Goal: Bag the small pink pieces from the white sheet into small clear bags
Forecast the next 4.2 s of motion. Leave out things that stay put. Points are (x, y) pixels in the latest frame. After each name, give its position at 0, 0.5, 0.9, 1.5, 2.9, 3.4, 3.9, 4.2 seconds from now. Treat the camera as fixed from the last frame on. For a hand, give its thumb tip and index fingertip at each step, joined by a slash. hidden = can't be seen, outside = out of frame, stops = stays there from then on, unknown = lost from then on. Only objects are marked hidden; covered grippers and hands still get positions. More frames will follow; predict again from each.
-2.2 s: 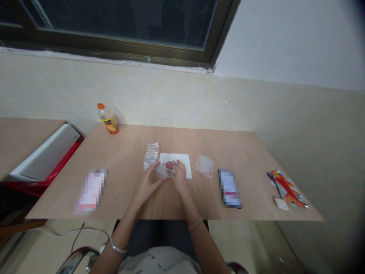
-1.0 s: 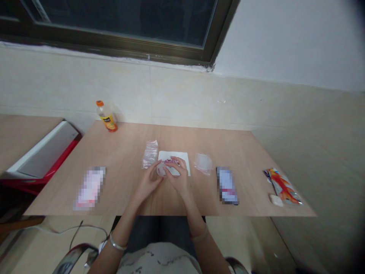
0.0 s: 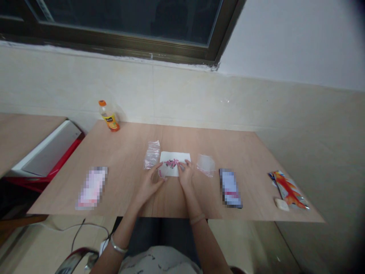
small clear zip bag: (163, 171) (165, 170) (165, 168) (165, 170) (159, 169) (159, 171) (168, 174) (171, 176)
left hand: (165, 178)/(163, 163) (167, 176)/(166, 161) (167, 174)/(166, 160) (167, 176)/(165, 163) (164, 174)/(160, 162) (166, 174)/(159, 164) (162, 168)/(162, 169) (165, 170)/(165, 171)
right hand: (179, 164)/(179, 164) (178, 160)/(177, 159) (178, 157)/(176, 155) (181, 161)/(180, 161) (172, 164)/(171, 163) (165, 172)/(167, 163) (176, 170)/(174, 169) (179, 169)/(176, 170)

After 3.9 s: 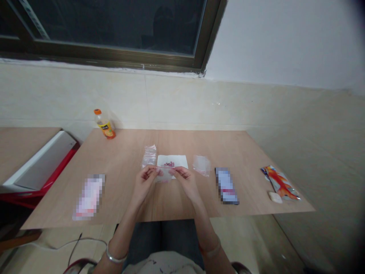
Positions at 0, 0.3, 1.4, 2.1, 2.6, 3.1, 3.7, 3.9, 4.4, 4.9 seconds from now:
small clear zip bag: (164, 174) (166, 175) (159, 177) (148, 167) stops
small clear zip bag: hidden hidden hidden hidden hidden (201, 162) (178, 165) (172, 172) (169, 177) (169, 177)
left hand: (159, 170)/(159, 171) (162, 171)/(162, 172) (158, 173)/(159, 174) (146, 165)/(146, 163) (144, 164)/(142, 160) (155, 167)/(154, 159) (179, 171)/(180, 164) (175, 171)/(177, 167) (169, 174)/(171, 169) (168, 174)/(168, 178)
right hand: (172, 170)/(171, 170) (175, 169)/(173, 171) (161, 172)/(159, 173) (151, 163)/(148, 162) (193, 166)/(190, 159) (200, 168)/(198, 168) (186, 168)/(185, 167) (174, 172)/(176, 172) (173, 172)/(171, 176) (171, 174)/(171, 178)

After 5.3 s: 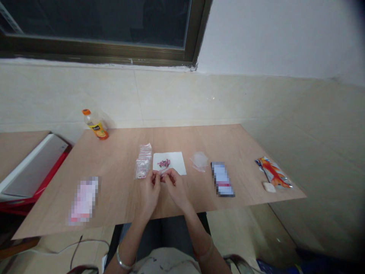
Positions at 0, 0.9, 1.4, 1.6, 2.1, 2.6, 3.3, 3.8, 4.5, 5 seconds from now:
small clear zip bag: (161, 177) (159, 175) (163, 179) (159, 178) (156, 177) (150, 175) (153, 173) (152, 171) (150, 170) (149, 173)
left hand: (161, 173)/(162, 175) (157, 171)/(157, 169) (170, 187)/(168, 168) (166, 183)/(164, 169) (161, 179)/(160, 167) (161, 181)/(151, 169) (161, 180)/(155, 163) (161, 176)/(153, 162) (156, 175)/(152, 163) (157, 179)/(151, 166)
right hand: (164, 174)/(162, 177) (161, 175)/(163, 179) (166, 177)/(172, 174) (162, 179)/(164, 177) (160, 173)/(158, 170) (167, 165)/(167, 163) (164, 164)/(163, 163) (169, 159)/(167, 157) (165, 163)/(164, 164) unknown

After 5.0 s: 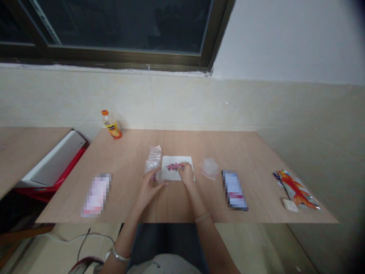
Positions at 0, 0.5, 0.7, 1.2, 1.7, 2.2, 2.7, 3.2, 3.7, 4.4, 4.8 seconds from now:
small clear zip bag: (158, 176) (160, 176) (164, 177) (166, 176) (166, 175) (167, 174) (165, 176) (161, 177) (165, 179) (166, 176) (165, 174)
left hand: (166, 183)/(160, 168) (168, 183)/(162, 167) (169, 185)/(164, 170) (171, 183)/(167, 168) (171, 182)/(166, 167) (172, 180)/(168, 166) (170, 184)/(165, 168) (167, 182)/(163, 167) (170, 185)/(165, 169) (172, 183)/(167, 168) (170, 181)/(166, 165)

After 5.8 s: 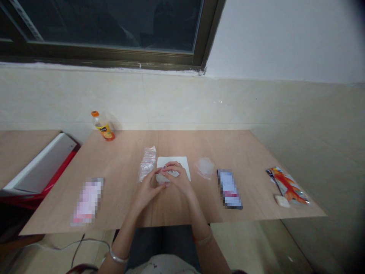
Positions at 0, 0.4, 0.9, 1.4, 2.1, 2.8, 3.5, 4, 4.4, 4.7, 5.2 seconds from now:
small clear zip bag: (161, 178) (159, 180) (156, 179) (156, 180) (157, 181) (155, 181) (157, 179) (159, 190) (157, 194) (159, 190) (162, 183)
left hand: (166, 184)/(162, 170) (164, 188)/(158, 172) (161, 186)/(155, 170) (161, 187)/(156, 170) (164, 187)/(158, 171) (163, 186)/(156, 171) (160, 180)/(159, 169) (158, 180)/(163, 175) (154, 178)/(165, 176) (154, 178)/(158, 179) (154, 179)/(156, 178)
right hand: (164, 171)/(163, 170) (172, 171)/(172, 169) (175, 171)/(174, 170) (180, 168)/(179, 167) (174, 171)/(172, 169) (170, 169)/(168, 169) (172, 168)/(171, 168) (165, 177)/(163, 176) (165, 184)/(164, 184) (167, 179)/(168, 176) (170, 177)/(169, 179)

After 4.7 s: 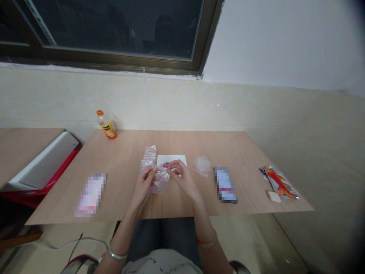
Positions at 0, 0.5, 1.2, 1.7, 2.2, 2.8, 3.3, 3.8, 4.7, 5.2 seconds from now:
small clear zip bag: (160, 180) (164, 173) (162, 178) (160, 176) (152, 176) (148, 169) stops
small clear zip bag: hidden hidden hidden hidden hidden hidden hidden (202, 163) (173, 178) (168, 178)
left hand: (156, 169)/(159, 171) (156, 170)/(157, 170) (160, 173)/(161, 173) (159, 173)/(160, 174) (151, 171)/(152, 173) (145, 167)/(145, 159) (143, 168)/(142, 156) (156, 168)/(158, 158) (172, 175)/(175, 173) (168, 176)/(168, 177)
right hand: (168, 170)/(169, 168) (171, 168)/(170, 171) (167, 170)/(165, 171) (163, 171)/(162, 172) (155, 170)/(153, 172) (153, 167)/(153, 158) (171, 162)/(171, 158) (200, 170)/(201, 166) (178, 175)/(175, 174) (170, 174)/(168, 179)

